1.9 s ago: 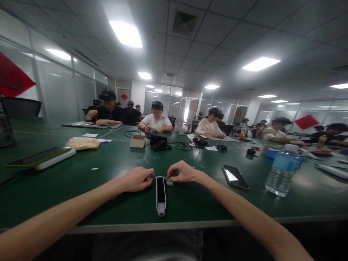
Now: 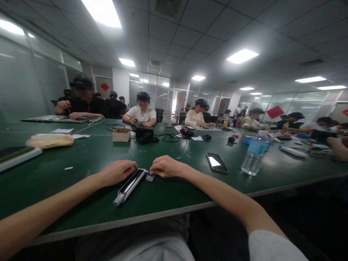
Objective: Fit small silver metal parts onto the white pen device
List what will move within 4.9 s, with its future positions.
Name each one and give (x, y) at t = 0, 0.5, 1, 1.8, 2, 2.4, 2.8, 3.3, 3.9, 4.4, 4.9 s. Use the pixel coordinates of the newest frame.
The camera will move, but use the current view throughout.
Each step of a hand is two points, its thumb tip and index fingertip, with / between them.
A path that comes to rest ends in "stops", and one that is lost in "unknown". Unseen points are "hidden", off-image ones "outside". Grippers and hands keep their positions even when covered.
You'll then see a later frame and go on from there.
white pen device with black panel: (130, 186) (131, 187) (133, 186) (132, 187) (131, 188) (127, 188) (127, 189) (128, 187) (128, 188) (127, 189) (121, 188)
small silver metal bracket: (150, 178) (149, 178) (149, 177) (148, 177) (148, 177) (147, 179) (147, 179) (148, 178) (147, 178) (147, 180) (144, 184)
left hand: (134, 169)/(136, 172) (134, 170)/(136, 173) (133, 170)/(135, 173) (138, 170)/(134, 174) (143, 176)/(133, 175) (140, 178)/(133, 176) (139, 179)/(133, 176) (139, 179)/(134, 176) (139, 179)/(133, 177) (138, 180)/(133, 177) (133, 182)/(135, 175)
right hand: (151, 173)/(151, 174) (151, 173)/(151, 174) (149, 174)/(149, 174) (148, 175)/(147, 174) (148, 174)/(147, 174) (148, 175)/(147, 175) (151, 173)/(152, 175) (149, 173)/(151, 174) (148, 175)/(148, 176) (147, 176)/(147, 176) (145, 181)/(146, 181)

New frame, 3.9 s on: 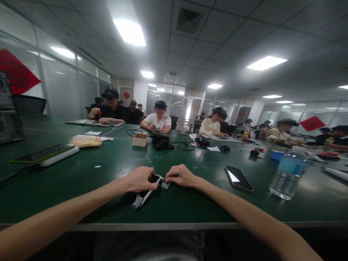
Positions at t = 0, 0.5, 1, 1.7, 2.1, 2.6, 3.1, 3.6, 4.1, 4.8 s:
white pen device with black panel: (147, 191) (147, 193) (141, 191) (141, 192) (140, 192) (140, 193) (144, 191) (146, 191) (163, 194) (163, 194)
small silver metal bracket: (165, 185) (165, 186) (162, 190) (163, 190) (161, 192) (163, 191) (163, 187) (164, 187) (171, 181) (173, 181)
left hand: (158, 184)/(152, 182) (157, 185)/(152, 181) (152, 187)/(153, 180) (152, 188)/(153, 182) (152, 188)/(152, 183) (153, 189)/(152, 183) (159, 182)/(153, 178) (160, 176)/(153, 177) (154, 178)/(154, 178) (156, 178)/(156, 178)
right hand: (166, 182)/(165, 182) (165, 183)/(164, 183) (163, 187)/(164, 187) (166, 186)/(166, 186) (166, 189)/(163, 188) (164, 186)/(166, 182) (165, 185)/(166, 183) (164, 183)/(167, 182) (169, 178)/(169, 178) (186, 160)/(185, 161)

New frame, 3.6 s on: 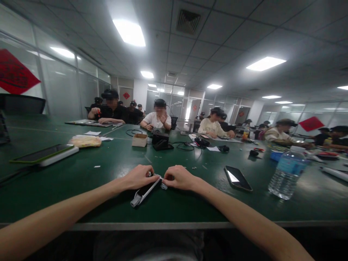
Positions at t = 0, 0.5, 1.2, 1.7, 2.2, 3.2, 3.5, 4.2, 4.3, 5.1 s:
white pen device with black panel: (146, 191) (163, 192) stops
small silver metal bracket: (164, 186) (170, 181) (173, 180) (173, 180) (173, 180) hidden hidden (173, 182) stops
left hand: (160, 176)/(153, 177) (153, 177)/(153, 178) (156, 178)/(155, 178) (155, 177)/(155, 177) (154, 177)/(155, 177) (159, 177)/(155, 177) (158, 174)/(156, 172) (151, 174)/(152, 175) (151, 174)/(153, 176) (154, 175)/(154, 175)
right hand: (163, 183)/(166, 182) (168, 178)/(169, 177) (185, 160)/(184, 160) (196, 164)/(192, 164) (195, 168)/(193, 169) (162, 176)/(159, 176) (160, 171)/(159, 169) (170, 176)/(171, 176) stops

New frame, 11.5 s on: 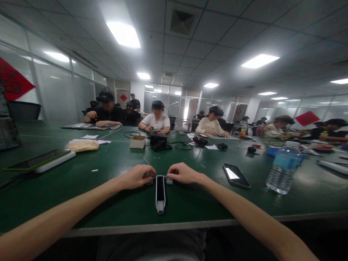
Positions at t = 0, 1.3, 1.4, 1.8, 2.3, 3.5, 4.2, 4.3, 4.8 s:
right hand: (167, 177)/(168, 178) (168, 180)/(168, 178) (168, 179)/(168, 178) (169, 174)/(170, 174) (186, 166)/(184, 165) (168, 175)/(167, 174) (166, 176)/(165, 174) stops

